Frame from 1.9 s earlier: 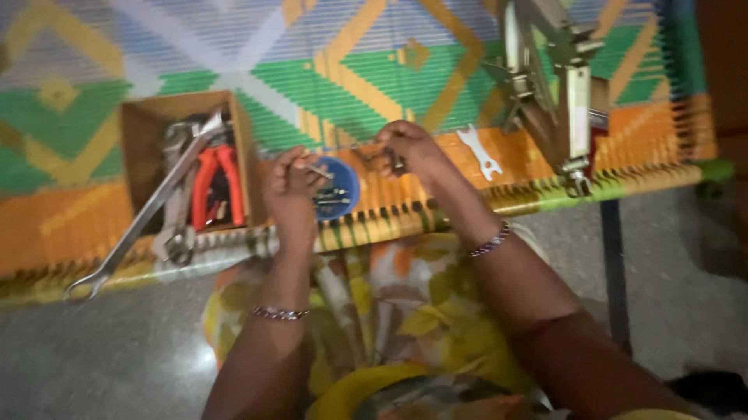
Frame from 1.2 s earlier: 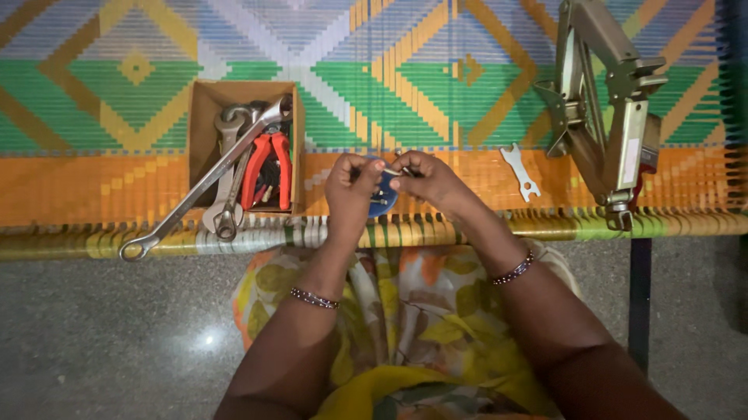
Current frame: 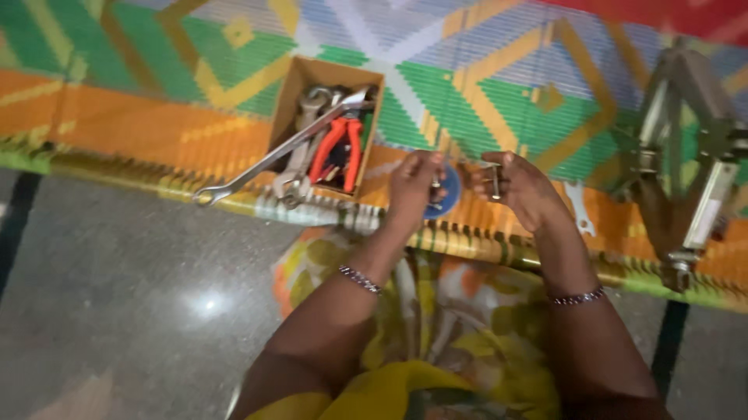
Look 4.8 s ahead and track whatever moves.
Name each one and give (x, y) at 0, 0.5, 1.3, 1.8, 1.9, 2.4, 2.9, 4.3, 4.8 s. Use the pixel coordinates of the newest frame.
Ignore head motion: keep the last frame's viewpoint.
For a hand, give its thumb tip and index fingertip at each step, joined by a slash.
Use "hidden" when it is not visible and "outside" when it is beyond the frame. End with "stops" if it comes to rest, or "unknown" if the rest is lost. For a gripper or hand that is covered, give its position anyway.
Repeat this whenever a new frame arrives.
silver bolt: (436, 180) (433, 168) (410, 146) (414, 154) (412, 154) (409, 153) (415, 158) (450, 185) (454, 184)
silver bolt: (496, 182) (495, 177) (529, 179) hidden hidden hidden hidden (481, 174) (473, 177)
silver bolt: hidden hidden (479, 177) (474, 182) (476, 184) (491, 184) (485, 178) (459, 194) (449, 203)
left hand: (436, 160)/(441, 164) (431, 170)/(439, 161) (416, 156)/(408, 142) (409, 153)/(410, 132) (406, 151)/(407, 132) (404, 151)/(405, 131) (407, 154)/(412, 134) (445, 181)/(454, 166) (453, 191)/(459, 172)
right hand: (509, 154)/(485, 159) (500, 166)/(485, 154) (529, 155)/(522, 154) (463, 184)/(463, 178) (465, 189)/(465, 184) (483, 188)/(486, 182) (470, 181)/(476, 180) (470, 182)/(472, 169) (465, 180)/(469, 171)

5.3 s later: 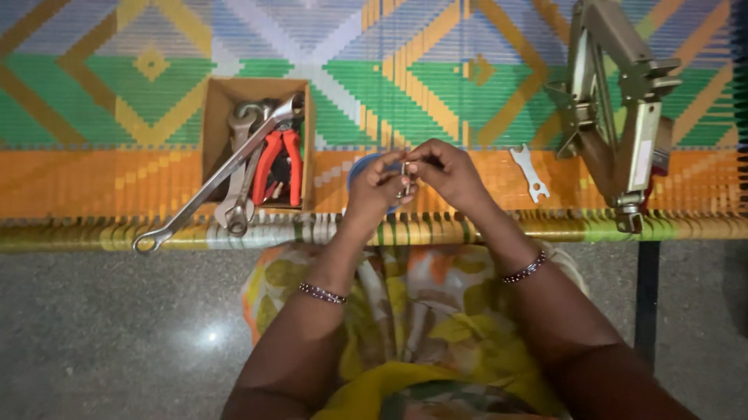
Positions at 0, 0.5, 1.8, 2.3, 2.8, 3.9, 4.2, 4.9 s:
silver bolt: (404, 173) (377, 159) (383, 160) (386, 161) (394, 162) (395, 173) (397, 179) (406, 181)
silver bolt: hidden hidden hidden hidden (417, 172) (453, 137) hidden hidden
silver bolt: (403, 190) (386, 165) (394, 163) (394, 165) (403, 164) (403, 172) (410, 174) (412, 176)
left hand: (405, 179)/(404, 157) (383, 165)/(381, 142) (392, 162)/(392, 142) (389, 161)/(392, 136) (397, 168)/(404, 165) (404, 174)/(409, 166) (401, 171)/(416, 168) (409, 178)/(422, 166)
right hand: (416, 166)/(415, 160) (485, 121)/(488, 112) (394, 177)/(389, 177) (392, 176)/(389, 180) (399, 179)/(407, 176) (447, 152)/(445, 122) (427, 190)/(416, 147) (417, 193)/(406, 156)

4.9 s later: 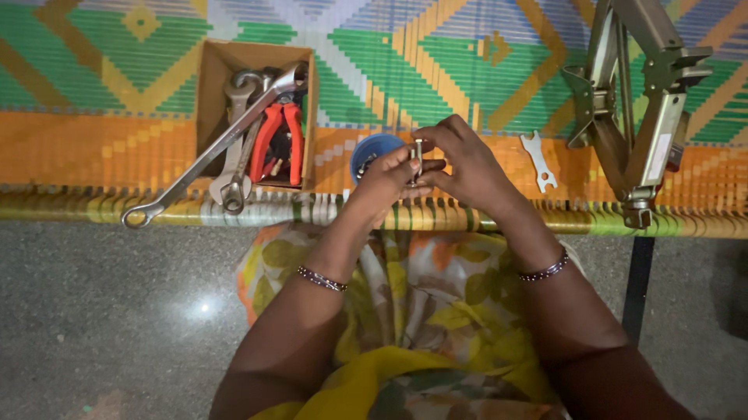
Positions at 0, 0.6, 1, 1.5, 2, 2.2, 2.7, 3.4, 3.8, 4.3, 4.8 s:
silver bolt: (413, 163) (415, 170) (416, 175) (419, 180) (420, 183) (420, 182) (418, 160) (418, 144) stops
silver bolt: (420, 157) (421, 165) (422, 172) (425, 175) (427, 171) (426, 169) (421, 161) (419, 149) stops
left hand: (416, 160)/(430, 148) (420, 164)/(433, 159) (420, 159)/(436, 162) (420, 159)/(438, 166) (427, 167)/(439, 171) (429, 171)/(434, 173) (409, 149)/(422, 159) (404, 149)/(407, 134) (410, 157)/(410, 134) (407, 154)/(404, 139) (407, 154)/(404, 141)
right hand: (424, 175)/(415, 135) (426, 171)/(424, 146) (431, 164)/(429, 149) (431, 165)/(427, 154) (436, 170)/(422, 156) (434, 170)/(422, 158) (436, 154)/(436, 147) (436, 138)/(438, 141) (435, 137)/(437, 143) (440, 134)/(428, 135) (430, 149)/(426, 138)

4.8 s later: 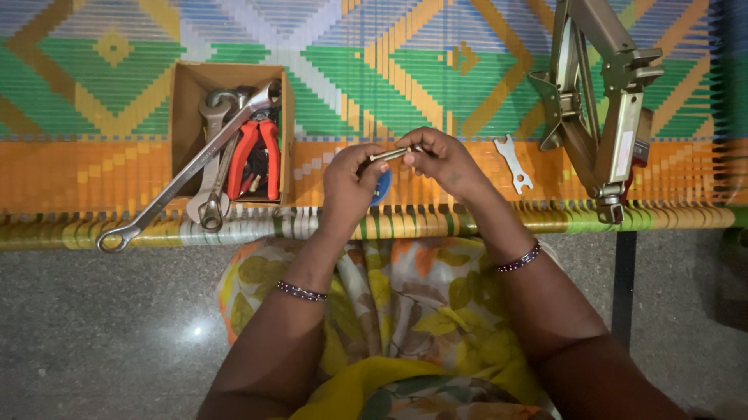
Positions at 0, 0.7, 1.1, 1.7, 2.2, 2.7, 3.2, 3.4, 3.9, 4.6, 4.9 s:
silver bolt: (389, 153) (391, 154) (392, 151) (386, 156) (384, 156) (388, 158) (345, 138) (342, 144) (367, 160) (385, 182) (371, 167)
silver bolt: (392, 156) (396, 159) (395, 156) (388, 160) (386, 160) (390, 161) (352, 136) (347, 146) (373, 160) (392, 182) (377, 167)
left hand: (383, 163)/(379, 150) (385, 160)/(382, 158) (381, 158)/(383, 153) (386, 165)/(387, 147) (386, 163)/(386, 153) (386, 166)/(383, 158) (352, 143)/(358, 135) (346, 143)/(356, 142) (372, 162)/(374, 154) (389, 179)/(396, 174) (379, 166)/(379, 163)
right hand: (405, 157)/(401, 147) (402, 139)/(407, 153) (400, 162)/(398, 143) (402, 156)/(403, 149) (402, 149)/(403, 151) (395, 162)/(392, 141) (420, 149)/(416, 122) (411, 152)/(408, 128) (416, 144)/(411, 134) (395, 165)/(391, 160) (405, 157)/(400, 151)

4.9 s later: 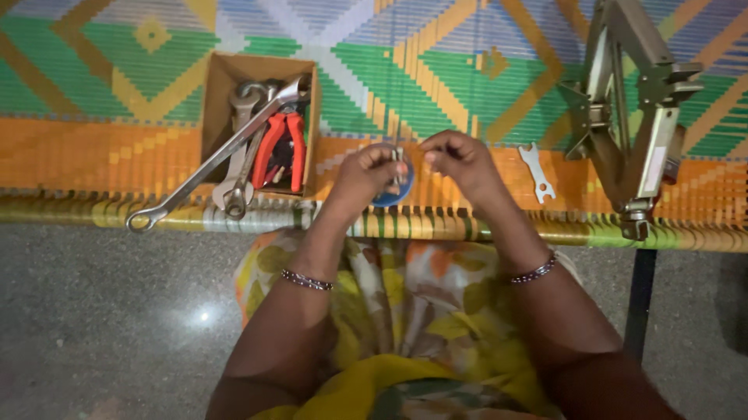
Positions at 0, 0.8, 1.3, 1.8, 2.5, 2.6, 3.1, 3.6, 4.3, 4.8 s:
small blue plastic container of bolts: (387, 181) (387, 181) (387, 181) (387, 181) (387, 181) (387, 181) (387, 181) (387, 181) (382, 182) (361, 177)
silver bolt: (395, 166) (357, 131) hidden hidden hidden hidden hidden hidden hidden hidden
silver bolt: hidden (463, 138) (464, 144) (430, 159) (399, 152) (399, 151) (395, 140) hidden hidden hidden
silver bolt: hidden (452, 164) (452, 164) hidden hidden hidden (431, 160) hidden hidden hidden
left hand: (403, 165)/(402, 162) (363, 134)/(364, 114) (371, 145)/(373, 118) (415, 165)/(413, 162) (396, 153)/(406, 149) (396, 154)/(406, 145) (395, 148)/(398, 148) (360, 143)/(360, 134) (361, 163)/(354, 161) (334, 170)/(331, 160)
right hand: (429, 157)/(425, 151) (453, 143)/(450, 125) (463, 138)/(464, 120) (438, 147)/(439, 142) (447, 155)/(458, 152) (444, 159)/(456, 152) (432, 149)/(431, 124) (435, 148)/(431, 136) (442, 182)/(439, 170) (464, 180)/(462, 167)

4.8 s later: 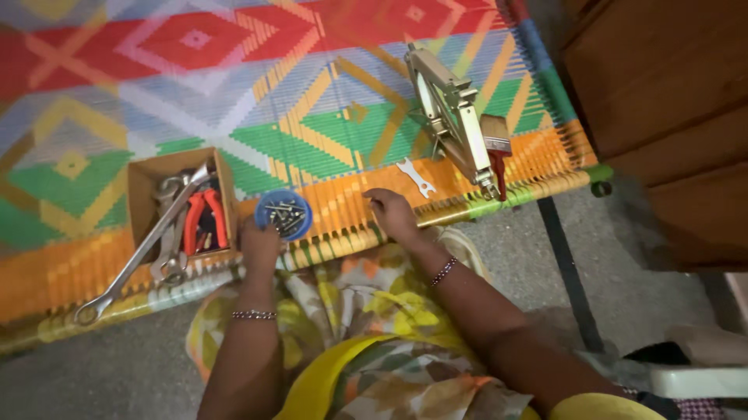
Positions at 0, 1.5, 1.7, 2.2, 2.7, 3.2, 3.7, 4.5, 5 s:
small blue plastic container of bolts: (283, 216) (307, 209) (298, 208) (300, 211) (306, 216) (321, 221) (323, 218) (319, 215) (315, 217)
round blue lid: hidden (336, 209) (331, 209) (351, 206) (355, 196) (343, 208) (333, 212) (320, 218) (325, 211)
left hand: (269, 225)/(265, 219) (305, 215)/(298, 198) (303, 214)/(300, 201) (300, 218)/(289, 198) (303, 224)/(297, 203) (311, 205)/(316, 205) (312, 210)/(306, 205) (298, 216)/(295, 208) (354, 243)/(341, 195)
right hand: (372, 203)/(368, 194) (370, 221)/(364, 207) (354, 257)/(347, 220) (372, 224)/(362, 215) (376, 206)/(372, 199) (365, 205)/(368, 189) (345, 202)/(348, 195) (335, 209)/(336, 206) (356, 201)/(348, 202)

